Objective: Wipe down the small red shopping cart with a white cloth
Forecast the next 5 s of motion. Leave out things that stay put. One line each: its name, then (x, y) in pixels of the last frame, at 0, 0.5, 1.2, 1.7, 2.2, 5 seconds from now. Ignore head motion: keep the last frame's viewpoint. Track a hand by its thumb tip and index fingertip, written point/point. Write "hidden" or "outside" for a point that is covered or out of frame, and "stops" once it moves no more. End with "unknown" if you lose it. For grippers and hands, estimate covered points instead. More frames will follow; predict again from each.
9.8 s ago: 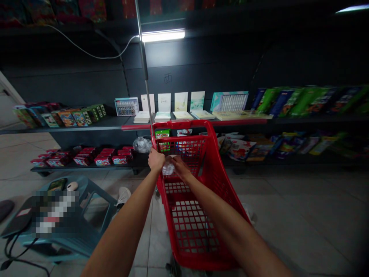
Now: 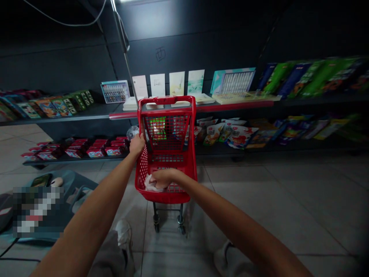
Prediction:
small red shopping cart: (167, 151) (167, 152) (167, 153) (165, 156) (167, 158) (178, 156)
white cloth: (152, 184) (153, 187) (181, 190) (170, 191) hidden (212, 140)
left hand: (142, 134)/(142, 138) (143, 135)/(143, 139) (144, 136)/(143, 141) (141, 136)/(141, 136) (171, 202)/(165, 207) (154, 187)/(146, 195)
right hand: (159, 186)/(155, 190) (161, 189)/(159, 189) (186, 189)/(184, 188) (168, 192)/(178, 191) unknown

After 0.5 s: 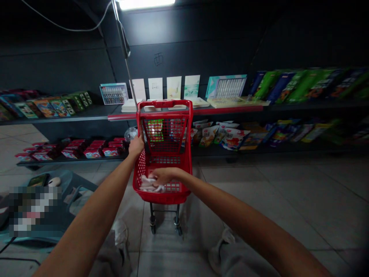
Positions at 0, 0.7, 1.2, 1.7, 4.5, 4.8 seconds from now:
small red shopping cart: (164, 152) (163, 154) (162, 156) (164, 158) (174, 155) (175, 157)
white cloth: (150, 185) (177, 187) (166, 188) hidden (205, 141) (208, 138)
left hand: (141, 135)/(140, 140) (142, 137)/(141, 142) (139, 136)/(139, 136) (167, 198)/(161, 203) (151, 185)/(143, 193) (152, 183)/(151, 186)
right hand: (158, 187)/(156, 187) (181, 186)/(180, 186) (165, 189)/(174, 189) unknown

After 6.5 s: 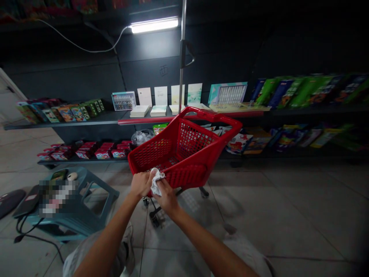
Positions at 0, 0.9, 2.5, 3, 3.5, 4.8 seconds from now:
small red shopping cart: (179, 152) (180, 153) (180, 153) (180, 153) (178, 153) (170, 150)
white cloth: (156, 181) (189, 176) (176, 187) (160, 192) (208, 159) (203, 157)
left hand: (154, 171)/(152, 182) (158, 173)/(155, 182) (159, 175)/(155, 181) (158, 174)/(155, 179) (155, 172)/(152, 177) (142, 158)/(139, 165)
right hand: (156, 190)/(153, 179) (185, 177)/(185, 174) (172, 185)/(171, 184) (156, 188)/(155, 189) (204, 161)/(211, 154) (202, 162)/(207, 154)

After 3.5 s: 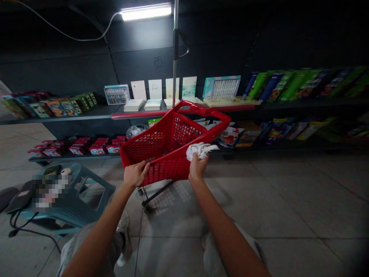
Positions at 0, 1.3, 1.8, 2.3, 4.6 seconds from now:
small red shopping cart: (171, 146) (163, 144) (164, 143) (164, 142) (149, 150)
left hand: (149, 164)/(145, 170) (136, 151)/(133, 158) stops

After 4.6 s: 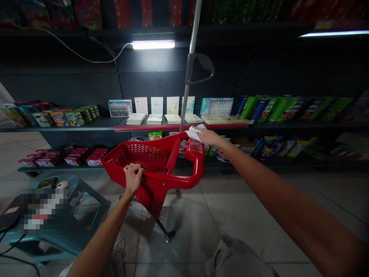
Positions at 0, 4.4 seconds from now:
left hand: (142, 168)/(139, 175) (164, 167)/(172, 166)

